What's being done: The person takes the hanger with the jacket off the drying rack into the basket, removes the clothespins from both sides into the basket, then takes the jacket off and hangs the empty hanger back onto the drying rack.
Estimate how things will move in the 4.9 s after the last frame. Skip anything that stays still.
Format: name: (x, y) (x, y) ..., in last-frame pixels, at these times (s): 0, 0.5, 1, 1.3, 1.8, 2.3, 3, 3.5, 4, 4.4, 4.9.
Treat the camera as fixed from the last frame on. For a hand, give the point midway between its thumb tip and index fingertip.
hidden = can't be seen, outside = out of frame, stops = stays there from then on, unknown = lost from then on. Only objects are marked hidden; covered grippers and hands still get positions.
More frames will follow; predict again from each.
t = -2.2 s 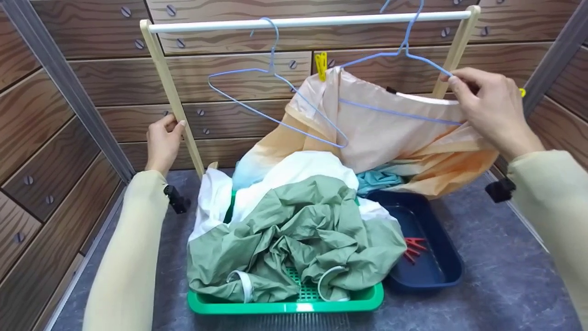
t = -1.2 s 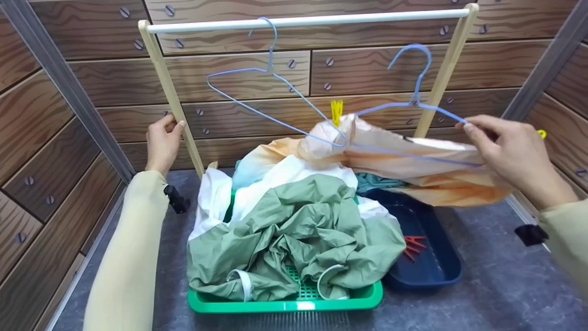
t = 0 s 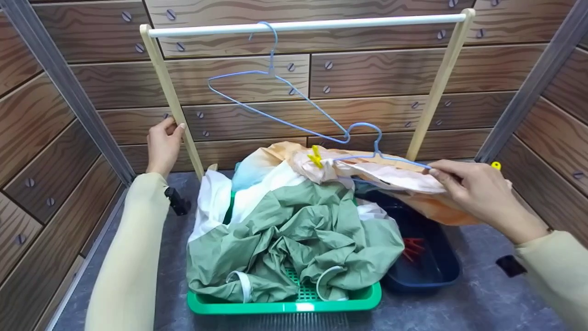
blue wire hanger: (379, 169) (366, 160) (360, 149) (359, 141) (351, 127) (347, 104) (331, 97) (322, 110) (311, 120) (309, 117) (310, 124)
peach and light blue jacket: (369, 175) (360, 172) (354, 167) (351, 165) (344, 158) (337, 148) (330, 143) (326, 155) (319, 160) stops
yellow clothespin: (496, 166) (482, 157) (484, 145) (486, 136) (484, 118) hidden hidden hidden hidden (426, 121) (428, 130)
yellow clothespin: (316, 157) (293, 147) (281, 134) (276, 127) (260, 112) (247, 89) (235, 86) (226, 100) (217, 114) stops
left hand: (197, 128) (197, 129) (197, 128) (198, 129) (197, 130) (197, 130) (216, 104) (238, 121) (233, 134) (229, 135) (226, 136)
right hand: (433, 177) (421, 169) (418, 157) (417, 151) (414, 132) (411, 108) (394, 98) (382, 109) (370, 116) (406, 109) (411, 134)

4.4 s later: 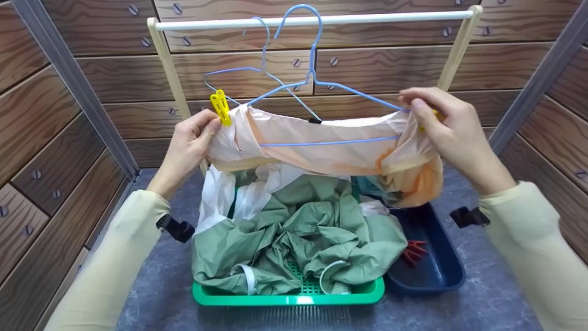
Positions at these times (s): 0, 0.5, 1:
right hand: (411, 105) (416, 130) unknown

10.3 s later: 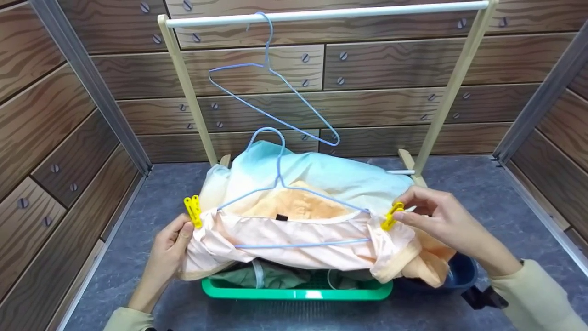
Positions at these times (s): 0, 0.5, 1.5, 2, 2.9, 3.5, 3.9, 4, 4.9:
yellow clothespin: (392, 216) (391, 219) (447, 196) (449, 209) hidden hidden hidden hidden hidden
right hand: (400, 216) (401, 219) (454, 200) (452, 210) (439, 204) (396, 211) (383, 215) (379, 216) (374, 222)

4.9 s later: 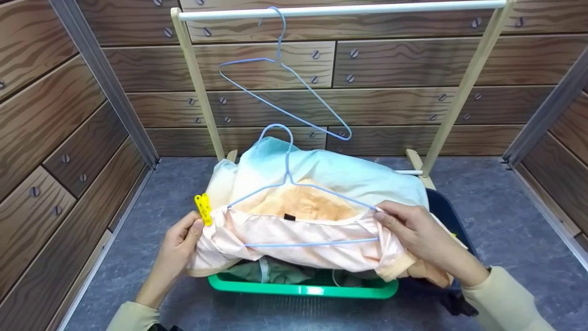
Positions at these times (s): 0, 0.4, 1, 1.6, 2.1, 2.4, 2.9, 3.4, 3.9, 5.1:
peach and light blue jacket: (316, 219) (316, 219) (315, 217) (311, 216) (311, 216) (309, 220) (311, 231) (329, 200) stops
yellow clothespin: (204, 210) (205, 210) (199, 208) (192, 207) (198, 207) (198, 207) (202, 206) (203, 206) (204, 209) (206, 212)
right hand: (382, 221) (385, 223) (382, 223) (370, 218) (354, 192) (310, 187) (235, 191) (211, 197) (206, 204) (210, 209)

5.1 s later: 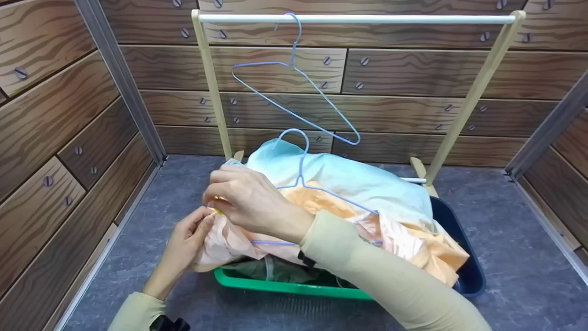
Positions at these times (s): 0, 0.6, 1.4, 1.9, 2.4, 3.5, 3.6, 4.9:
blue wire hanger: (303, 208) (298, 211) (299, 213) (298, 214) (298, 214) (299, 213) (298, 213) (282, 201)
peach and light blue jacket: (335, 204) (310, 231) (322, 220) (322, 220) (321, 220) (321, 220) (321, 219) (312, 212)
yellow clothespin: (218, 208) (278, 200) (414, 172) (466, 189) (460, 217) hidden hidden hidden
right hand: (222, 205) (282, 199) (422, 177) (469, 193) (462, 219) (405, 212) (395, 212) (374, 209)

